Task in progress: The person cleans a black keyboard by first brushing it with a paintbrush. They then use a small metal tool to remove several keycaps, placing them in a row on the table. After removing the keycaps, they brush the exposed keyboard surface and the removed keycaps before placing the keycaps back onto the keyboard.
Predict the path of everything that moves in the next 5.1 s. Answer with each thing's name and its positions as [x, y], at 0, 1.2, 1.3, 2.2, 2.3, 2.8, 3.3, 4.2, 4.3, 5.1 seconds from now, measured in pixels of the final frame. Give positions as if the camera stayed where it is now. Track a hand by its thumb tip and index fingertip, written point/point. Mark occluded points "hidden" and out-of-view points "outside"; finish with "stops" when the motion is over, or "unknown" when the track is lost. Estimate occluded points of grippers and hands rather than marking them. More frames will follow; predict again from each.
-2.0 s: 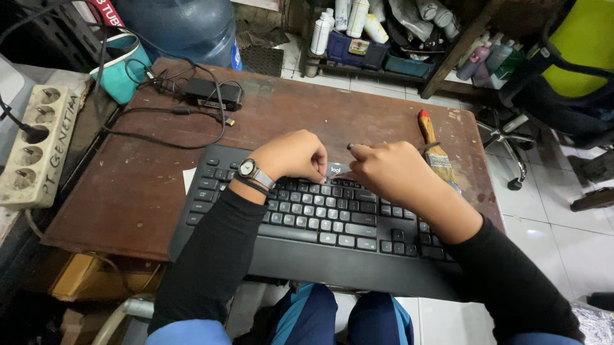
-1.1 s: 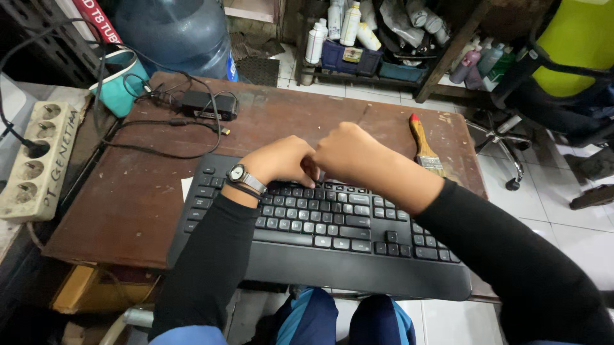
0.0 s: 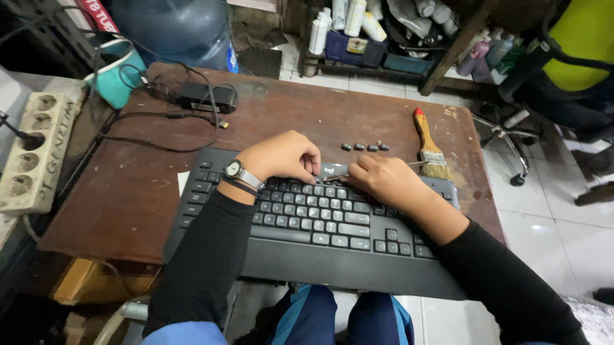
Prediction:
small metal prying tool: [369, 172] [393, 144] [391, 145] [359, 170] [359, 171] [349, 178] [349, 177] [369, 142] [369, 141] [373, 138]
black keycap: [319, 179] [326, 138] [326, 142] stops
black keycap: hidden hidden hidden [306, 177] [306, 177] [306, 177] [306, 176] [314, 139] [316, 142] [316, 148]
left hand: [310, 184]/[314, 173] [328, 143]/[330, 137] [328, 148]/[330, 140] [298, 182]/[297, 172] [299, 183]/[298, 173] [302, 183]/[301, 174] [301, 182]/[302, 173] [315, 142]/[318, 135] [315, 146]/[318, 137] [313, 156]/[314, 148]
right hand: [349, 176]/[359, 174] [383, 145]/[396, 148] [384, 148]/[395, 151] [341, 178]/[348, 177] [345, 181]/[353, 179] [339, 179]/[346, 175] [337, 180]/[347, 179] [363, 145]/[372, 147] [363, 145]/[373, 148] [370, 142]/[373, 141]

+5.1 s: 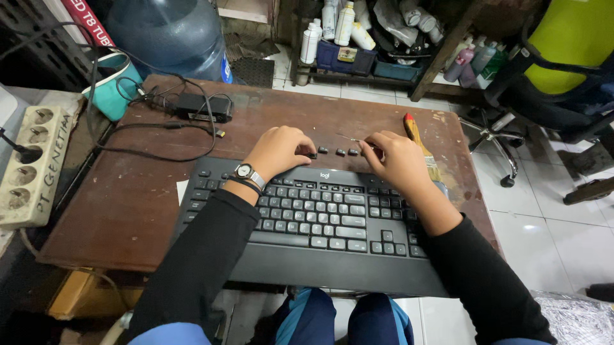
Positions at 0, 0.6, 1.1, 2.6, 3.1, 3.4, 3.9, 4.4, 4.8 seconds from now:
small metal prying tool: [366, 144] [361, 147] [356, 155] [349, 161] [363, 151] [365, 152] stops
black keycap: hidden hidden hidden [282, 151] [293, 147] [294, 146] [294, 145] [296, 149] [300, 151]
left hand: [309, 163]/[310, 155] [306, 149]/[307, 147] [305, 145]/[306, 141] [292, 165]/[295, 156] [299, 158]/[300, 148] [296, 154]/[299, 145] [297, 156]/[301, 140] [280, 145]/[295, 149] [283, 140]/[301, 148]
right hand: [364, 147]/[366, 147] [361, 151]/[365, 150] [355, 162]/[356, 158] [343, 162]/[352, 166] [358, 152]/[364, 155] [359, 153]/[364, 154] stops

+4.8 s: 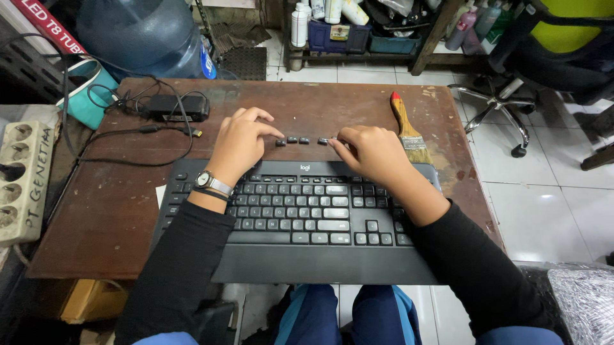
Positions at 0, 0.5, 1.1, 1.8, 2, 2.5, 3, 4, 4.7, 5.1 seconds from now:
small metal prying tool: [345, 144] [318, 168] [308, 171] [311, 171] [311, 173] [315, 171] [336, 132] [346, 140] stops
black keycap: hidden [260, 177] [260, 177] [260, 177] [260, 177] [258, 173] [271, 141] stops
left hand: [260, 134]/[279, 140] [254, 181]/[258, 171] [254, 185]/[255, 175] [256, 183]/[255, 175] [256, 184]/[255, 175] [257, 179]/[257, 171] [271, 150]/[270, 141] [268, 151]/[270, 139] [248, 134]/[264, 141] [251, 138]/[265, 145]
right hand: [335, 145]/[342, 145] [303, 174]/[308, 174] [293, 177]/[301, 174] [298, 176]/[306, 174] [294, 177]/[301, 177] [295, 172]/[309, 172] [335, 137]/[345, 139] [337, 142]/[346, 142] stops

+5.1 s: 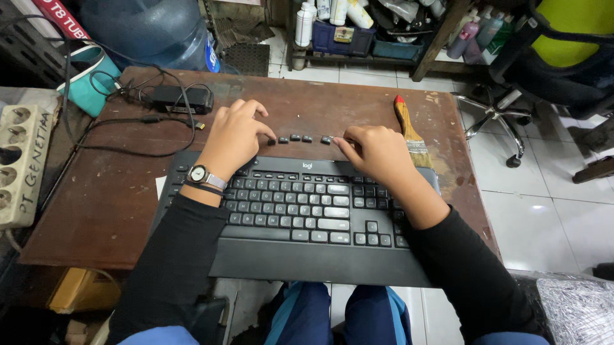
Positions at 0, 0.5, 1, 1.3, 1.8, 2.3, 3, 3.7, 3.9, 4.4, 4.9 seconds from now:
small metal prying tool: [349, 141] [350, 140] [318, 143] [315, 142] [318, 141] [317, 136] [293, 151] [261, 163] [252, 167] [289, 153] [289, 172]
left hand: [255, 134]/[269, 142] [245, 127]/[257, 125] [252, 132]/[254, 126] [254, 136]/[258, 131] [267, 143]/[269, 137] [257, 137]/[257, 127] [241, 180]/[241, 169] [238, 179]/[234, 162] [241, 179]/[243, 168] stops
right hand: [341, 143]/[348, 144] [342, 144]/[343, 140] [308, 147]/[307, 143] [309, 146]/[308, 143] [310, 143]/[307, 143] [313, 142]/[310, 138] [281, 160]/[285, 163] [243, 156]/[245, 163] [261, 154]/[266, 157] [274, 166]/[274, 164] [281, 173]/[288, 172]

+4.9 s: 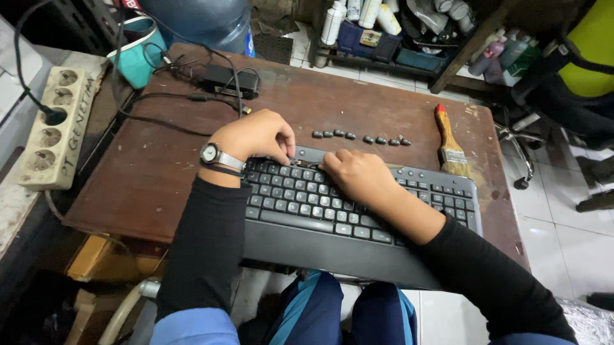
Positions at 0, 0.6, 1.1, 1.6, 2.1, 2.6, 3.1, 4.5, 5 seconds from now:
small metal prying tool: [336, 167] [385, 127] [390, 136] [349, 153] [330, 155] [330, 157] [334, 159] [325, 156] [319, 156]
black keycap: [293, 161] [299, 127] [306, 132] stops
black keycap: hidden hidden hidden [281, 159] [281, 159] [281, 159] [279, 155] [293, 133] [293, 133]
left hand: [286, 167]/[289, 157] [299, 136]/[300, 128] [306, 139]/[309, 126] [280, 164]/[284, 154] [276, 165]/[276, 155] [275, 165]/[277, 155] [279, 164]/[278, 155] [268, 152]/[264, 147] [264, 162]/[267, 149]
right hand: [328, 167]/[335, 167] [382, 131]/[392, 136] [382, 134]/[388, 137] [335, 159]/[341, 160] [317, 156]/[324, 157] [314, 157]/[323, 161] [319, 157]/[328, 158] [309, 161]/[319, 161] [301, 158]/[312, 158]

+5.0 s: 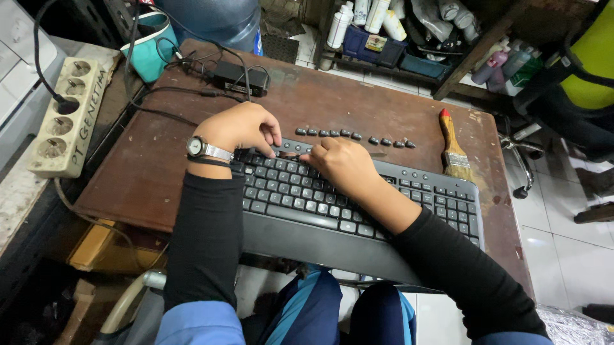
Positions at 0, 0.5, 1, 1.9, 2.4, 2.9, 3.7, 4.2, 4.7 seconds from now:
small metal prying tool: [326, 155] [319, 158] [374, 129] [325, 150] [306, 159] [349, 140] [318, 155] [313, 160] [345, 122]
black keycap: [275, 153] [277, 153] [288, 113] [290, 131] stops
black keycap: hidden hidden hidden hidden [263, 150] [263, 150] [263, 150] [266, 150] [267, 126]
left hand: [271, 159]/[275, 146] [274, 160]/[275, 150] [287, 121]/[288, 113] [267, 150]/[266, 143] [259, 157]/[262, 146] [260, 153]/[263, 148] [258, 154]/[258, 148] [259, 157]/[260, 149] [270, 135]/[265, 126]
right hand: [308, 157]/[320, 157] [306, 156]/[320, 158] [352, 125]/[366, 128] [312, 154]/[315, 149] [298, 158]/[310, 158] [323, 138]/[335, 143] [306, 156]/[313, 159] [300, 158]/[309, 160] [338, 122]/[351, 133]

